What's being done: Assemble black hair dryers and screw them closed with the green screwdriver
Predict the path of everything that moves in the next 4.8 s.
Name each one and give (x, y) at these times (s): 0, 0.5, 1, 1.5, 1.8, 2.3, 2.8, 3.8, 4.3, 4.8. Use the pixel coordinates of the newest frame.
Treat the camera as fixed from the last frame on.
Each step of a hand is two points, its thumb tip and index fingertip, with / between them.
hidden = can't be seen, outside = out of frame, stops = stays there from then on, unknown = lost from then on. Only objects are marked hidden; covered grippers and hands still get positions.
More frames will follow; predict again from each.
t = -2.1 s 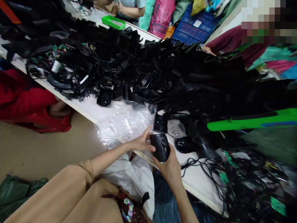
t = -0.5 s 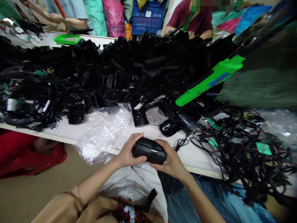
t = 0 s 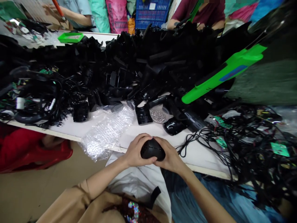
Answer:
black hair dryer body with heating element and cord: (152, 152) (158, 154) (158, 147) (160, 148) (160, 146) (160, 146) (159, 144) (159, 139) (157, 143) (155, 146)
black hair dryer half shell: (153, 148) (158, 151) (159, 153) (159, 153) (160, 152) (161, 152) (160, 150) (161, 145) (158, 147) (159, 142)
left hand: (156, 159)/(153, 137) (165, 160)/(164, 140) (165, 164)/(160, 132) (163, 165)/(156, 129) (165, 164)/(159, 130) (166, 165)/(158, 131) (166, 162)/(158, 130) (169, 155)/(155, 126) (162, 160)/(157, 130) (156, 160)/(150, 125)
right hand: (154, 158)/(153, 138) (157, 156)/(158, 138) (156, 159)/(160, 135) (157, 157)/(162, 136) (158, 159)/(162, 134) (156, 157)/(161, 134) (158, 156)/(162, 133) (157, 151)/(163, 130) (155, 153)/(159, 132) (154, 132)/(151, 128)

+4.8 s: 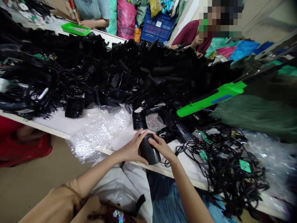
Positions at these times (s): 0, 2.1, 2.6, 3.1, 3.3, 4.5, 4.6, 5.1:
black hair dryer body with heating element and cord: (148, 152) (151, 147) (148, 146) (148, 146) (147, 147) stops
black hair dryer half shell: (150, 149) (137, 101) stops
black hair dryer half shell: hidden (242, 112) (183, 156) (160, 155) (169, 152) (149, 147) stops
left hand: (147, 167)/(146, 131) (143, 160)/(140, 136) (173, 145)/(172, 134) (153, 153)/(151, 141) (142, 167)/(137, 134) (145, 165)/(138, 130) stops
right hand: (149, 139)/(146, 134) (243, 112)/(238, 116) (199, 159)/(192, 159) (156, 165)/(169, 147) (162, 162)/(174, 150) (145, 154)/(158, 144) stops

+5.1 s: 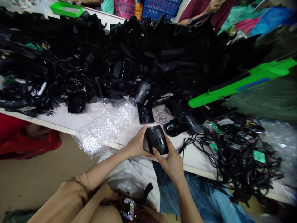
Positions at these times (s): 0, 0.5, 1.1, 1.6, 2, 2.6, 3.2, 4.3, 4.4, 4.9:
black hair dryer body with heating element and cord: (153, 142) (153, 143) (152, 144) (148, 145) (150, 147) (156, 147) (157, 148) (154, 150) (156, 150) (158, 149)
black hair dryer half shell: (157, 139) (156, 140) (157, 141) (152, 142) (154, 144) (160, 147) (160, 147) (157, 149) (159, 149) (161, 149)
left hand: (154, 158)/(145, 124) (154, 159)/(146, 125) (154, 161)/(145, 125) (149, 156)/(145, 126) (155, 144)/(151, 128) (153, 152)/(154, 132) (151, 154)/(153, 132) (156, 161)/(153, 132) (155, 163)/(154, 132) (155, 161)/(158, 134)
right hand: (154, 148)/(165, 136) (154, 148)/(166, 136) (154, 149)/(166, 138) (153, 153)/(161, 138) (153, 155)/(162, 139) (156, 153)/(167, 137) (157, 154)/(165, 137) (154, 155)/(162, 137) (156, 156)/(164, 137) (160, 157)/(165, 137)

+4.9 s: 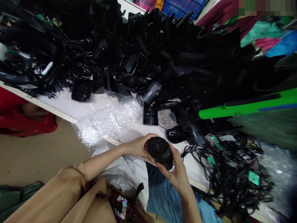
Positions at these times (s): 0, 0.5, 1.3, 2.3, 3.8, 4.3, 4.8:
black hair dryer body with heating element and cord: (159, 153) (158, 152) (151, 147) (150, 145) (151, 147) (152, 143) (154, 145)
black hair dryer half shell: (162, 154) (161, 152) (154, 144) (150, 140) (154, 144) (170, 141) (186, 141)
left hand: (154, 165)/(162, 137) (155, 165)/(161, 137) (151, 137)/(149, 131) (147, 130)/(147, 132) (147, 154)/(151, 127) (147, 152)/(152, 127) (147, 154)/(154, 127)
right hand: (159, 161)/(168, 142) (158, 159)/(167, 140) (153, 158)/(168, 138) (173, 150)/(167, 150) (152, 157)/(163, 140) (167, 151)/(170, 138) (185, 149)/(181, 141)

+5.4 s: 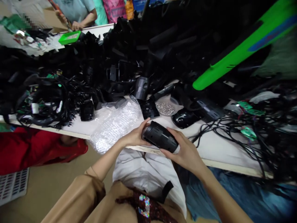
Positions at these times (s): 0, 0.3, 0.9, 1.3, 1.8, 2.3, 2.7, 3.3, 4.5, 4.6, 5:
left hand: (152, 148)/(150, 118) (150, 149)/(148, 117) (151, 148)/(152, 123) (150, 148)/(152, 123) (150, 148)/(152, 126) (149, 149)/(153, 129) (152, 150)/(152, 126) stops
right hand: (164, 147)/(168, 128) (162, 147)/(164, 129) (162, 147)/(162, 129) (162, 148)/(163, 129) (162, 148)/(163, 129) (162, 149)/(162, 128) (157, 145)/(154, 125) (163, 147)/(163, 127) stops

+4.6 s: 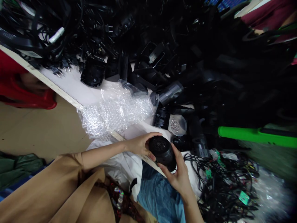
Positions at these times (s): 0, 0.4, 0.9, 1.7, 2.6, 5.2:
black hair dryer body with heating element and cord: (161, 153) (161, 153) (156, 154) (158, 153) (166, 160) hidden
black hair dryer half shell: (164, 153) (164, 153) (159, 151) (161, 150) (170, 157) hidden
left hand: (156, 163)/(163, 136) (157, 164)/(163, 136) (156, 162)/(166, 137) (159, 157)/(163, 135) (168, 163)/(171, 142) unknown
right hand: (160, 162)/(171, 144) (160, 161)/(170, 143) (155, 158)/(167, 140) (158, 165)/(165, 142) (162, 169)/(172, 148) unknown

